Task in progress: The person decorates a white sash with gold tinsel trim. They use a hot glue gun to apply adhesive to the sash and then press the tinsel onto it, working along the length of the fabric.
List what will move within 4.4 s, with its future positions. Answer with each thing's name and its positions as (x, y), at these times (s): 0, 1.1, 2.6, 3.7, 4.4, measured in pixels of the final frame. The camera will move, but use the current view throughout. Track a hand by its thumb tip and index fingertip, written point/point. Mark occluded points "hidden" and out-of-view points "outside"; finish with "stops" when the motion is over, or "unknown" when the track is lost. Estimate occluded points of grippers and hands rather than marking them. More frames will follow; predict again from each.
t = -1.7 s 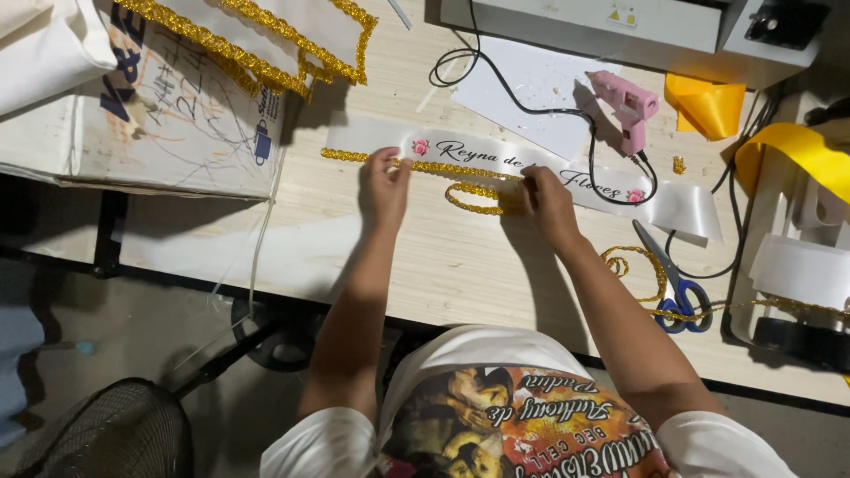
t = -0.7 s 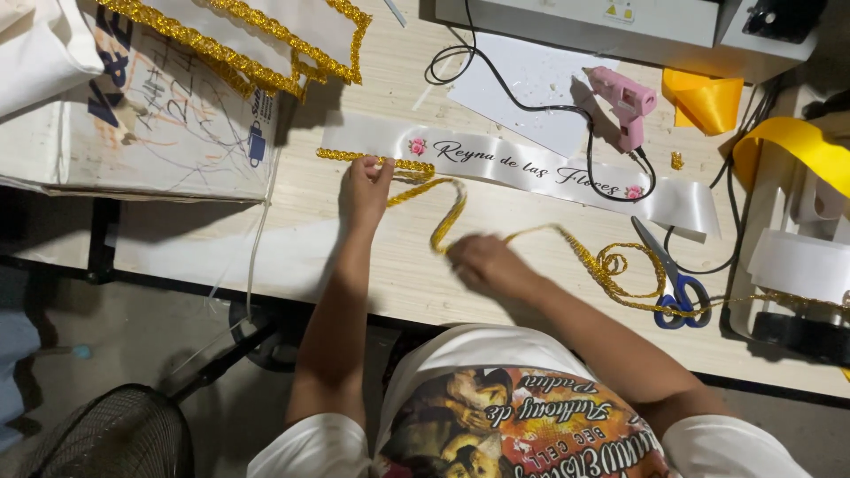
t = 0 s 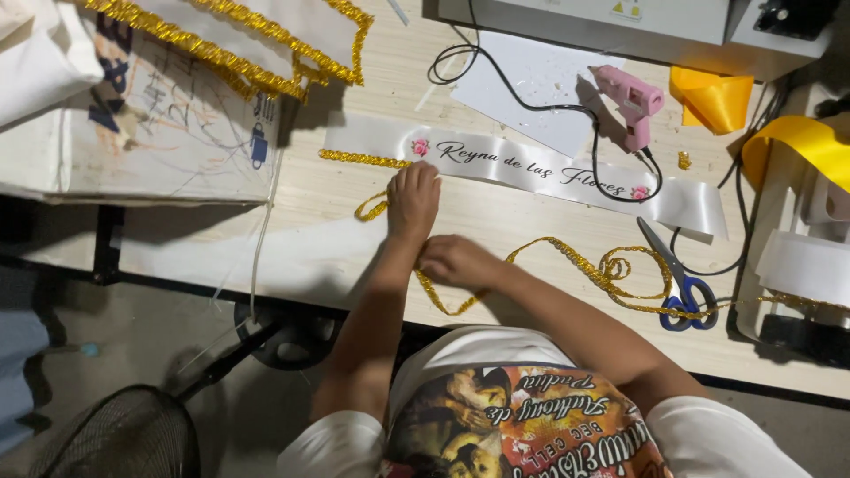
gold tinsel trim: (458, 292) (478, 283) (468, 283) stops
pink hot glue gun: (634, 97) (634, 97) (539, 147) (471, 149) (471, 149)
left hand: (441, 181)/(434, 170) (431, 181)/(430, 171) (428, 179)/(429, 170) stops
right hand: (427, 268)/(423, 265) (639, 122)/(649, 106) (544, 158)/(536, 161) (469, 165)/(478, 169) (473, 165)/(485, 167)

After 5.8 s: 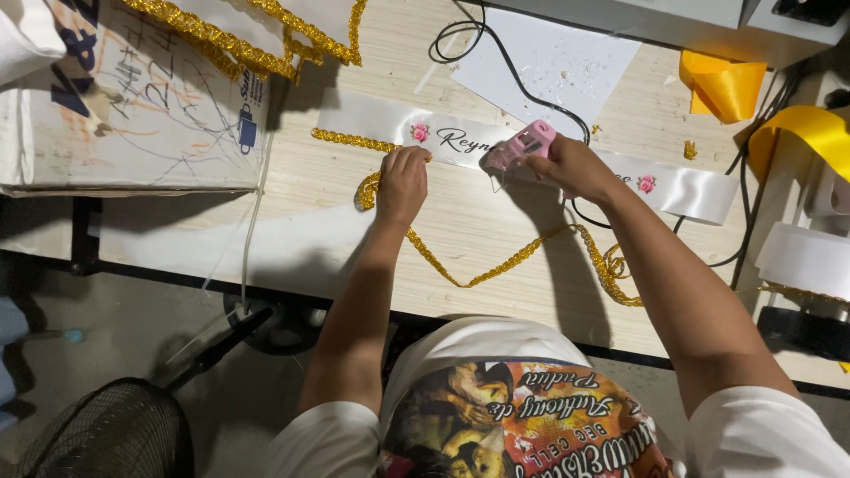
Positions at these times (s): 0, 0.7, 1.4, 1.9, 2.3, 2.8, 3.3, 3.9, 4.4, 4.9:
gold tinsel trim: (467, 274) (466, 274) (471, 273) (467, 274) (466, 269) (461, 262) (465, 233) (484, 218) (510, 208) (518, 201)
pink hot glue gun: (527, 145) (548, 155) (666, 89) (647, 91) stops
left hand: (423, 161)/(426, 153) (423, 162)/(427, 153) (423, 163)/(428, 154) (425, 168)/(425, 151) (419, 138)/(426, 138) (416, 137)/(424, 141) (416, 154)/(423, 141) (420, 168)/(431, 155) (428, 168)/(434, 155) (430, 168)/(434, 153)
right hand: (526, 160)/(539, 166) (547, 172)/(559, 175) (646, 108)/(657, 96) (681, 139)/(698, 142) (432, 213)/(416, 200) (418, 182)/(402, 165) (466, 178)/(456, 172) (489, 196)/(486, 193) (516, 185)/(517, 186) (521, 173)/(529, 173)

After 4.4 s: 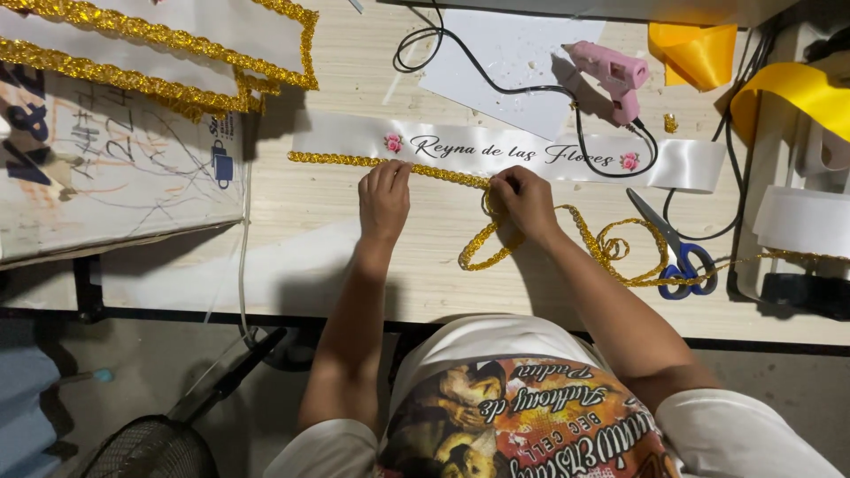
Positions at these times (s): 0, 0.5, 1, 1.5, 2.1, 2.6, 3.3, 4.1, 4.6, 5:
gold tinsel trim: (491, 206) (497, 198) (500, 194) (501, 193) (496, 180) (496, 175) (506, 173) stops
left hand: (405, 176)/(408, 163) (407, 176)/(409, 161) (405, 176)/(408, 161) (405, 175)/(408, 161) (405, 176)/(406, 162) (433, 188)/(424, 159) (432, 193)/(424, 160) (394, 169)/(395, 147) (361, 159)/(346, 138) (316, 156)/(267, 150)
right hand: (495, 182)/(497, 182) (497, 170)/(506, 168) (498, 168)/(505, 166) (498, 168)/(508, 165) (499, 189)/(490, 167) (495, 189)/(481, 164) (453, 195)/(441, 170) (481, 195)/(475, 176) (480, 197)/(474, 181) (477, 196)/(474, 183)

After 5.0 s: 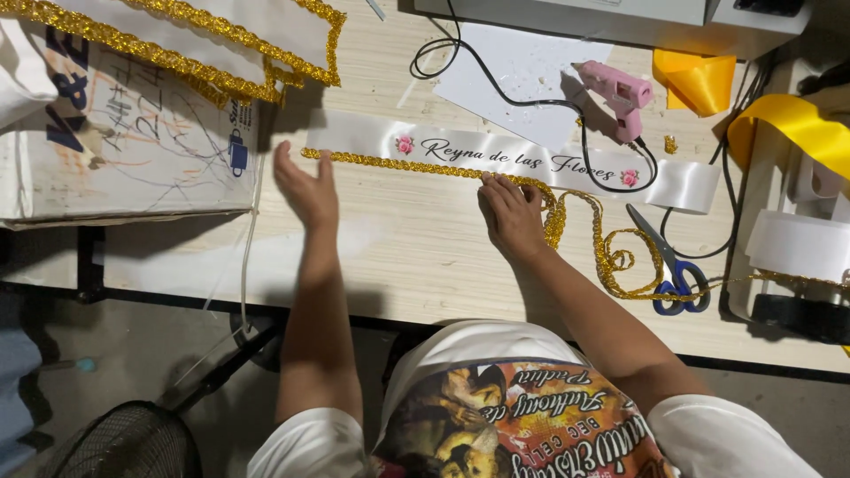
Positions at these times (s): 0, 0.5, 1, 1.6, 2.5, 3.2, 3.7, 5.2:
left hand: (328, 151)/(281, 142) (331, 142)/(291, 124) (325, 134)/(278, 112) (363, 171)/(352, 150) (429, 181)/(431, 166) (428, 182)/(428, 173) (444, 188)/(452, 174) (449, 194)/(462, 175)
right hand: (484, 200)/(483, 187) (484, 201)/(483, 187) (483, 201)/(483, 187) (485, 200)/(483, 184) (509, 191)/(504, 177) (470, 189)/(468, 177) (471, 191)/(469, 176) (497, 192)/(499, 174)

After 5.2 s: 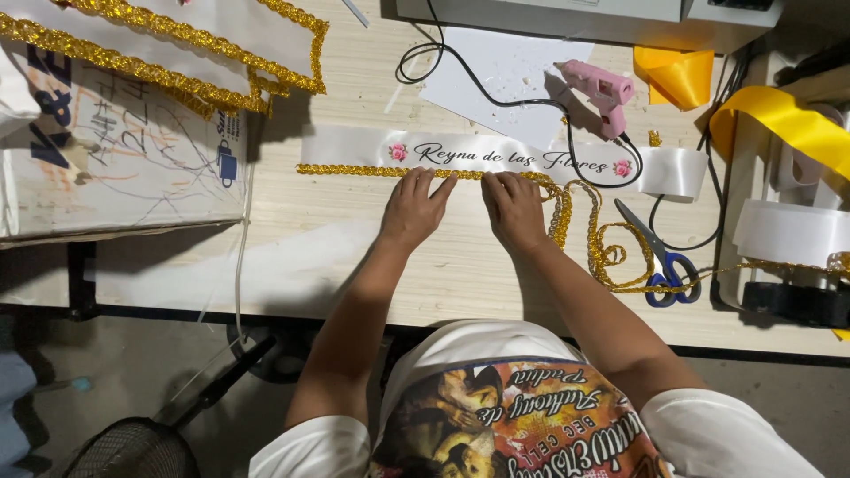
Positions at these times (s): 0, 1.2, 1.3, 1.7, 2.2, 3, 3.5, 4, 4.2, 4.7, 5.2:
white satin sash with lettering: (507, 157) (507, 157) (507, 157) (507, 154) (516, 152) (482, 150) (483, 142) stops
gold tinsel trim: (521, 177) (519, 175) (522, 174) (522, 176) (526, 175) (499, 177) (504, 179) (519, 182) (524, 178) (531, 168) (557, 190)
left hand: (440, 195)/(452, 176) (455, 206)/(453, 173) (449, 203)/(446, 170) (412, 193)/(419, 179) (315, 162)/(309, 153) (300, 135)/(287, 125) (473, 187)/(476, 174) (469, 177)/(468, 172) (467, 175)/(465, 161) (466, 174)/(463, 155) (557, 184)/(560, 158)
right hand: (486, 191)/(488, 173) (482, 194)/(482, 176) (483, 194)/(481, 176) (489, 193)/(489, 177) (500, 194)/(499, 173) (504, 185)/(511, 175) (517, 193)/(522, 172) (591, 195)/(595, 180) (588, 210)/(587, 204) (582, 208)/(576, 210) (577, 210)/(574, 220)

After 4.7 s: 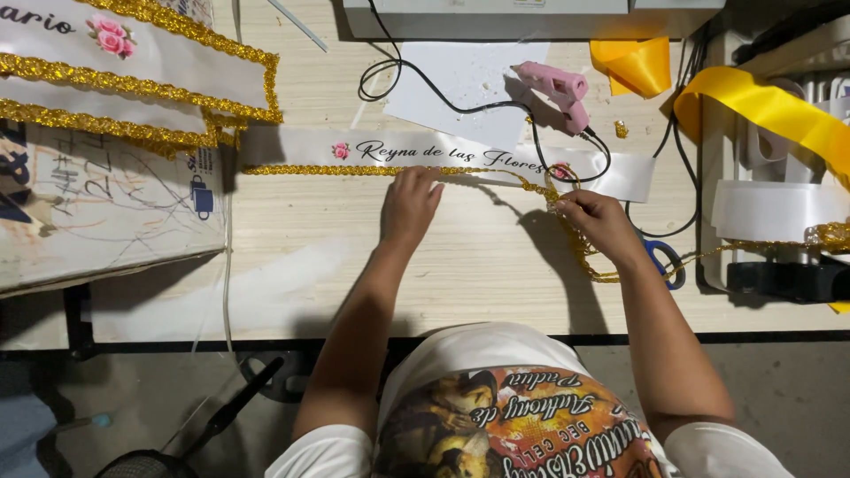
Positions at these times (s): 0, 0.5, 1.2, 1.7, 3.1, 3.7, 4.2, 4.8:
white satin sash with lettering: (449, 154) (449, 154) (449, 154) (449, 154) (435, 166) (439, 161) (439, 164) (451, 161)
gold tinsel trim: (505, 174) (531, 194) (535, 185) (510, 189) (466, 207) (518, 213) (515, 210) (485, 228)
left hand: (442, 187)/(436, 169) (527, 189)/(526, 162) (512, 190)/(515, 181) (431, 178)/(422, 157) (401, 206)/(403, 189) (424, 196)/(425, 189) (423, 206)/(427, 190) (433, 183)/(418, 192)
right hand: (560, 207)/(556, 210) (555, 211)/(554, 220) (559, 183)/(567, 177) (531, 203)/(531, 202) (550, 197)/(553, 187) (601, 302)/(593, 295) (560, 214)/(567, 195) (490, 272)/(488, 267)

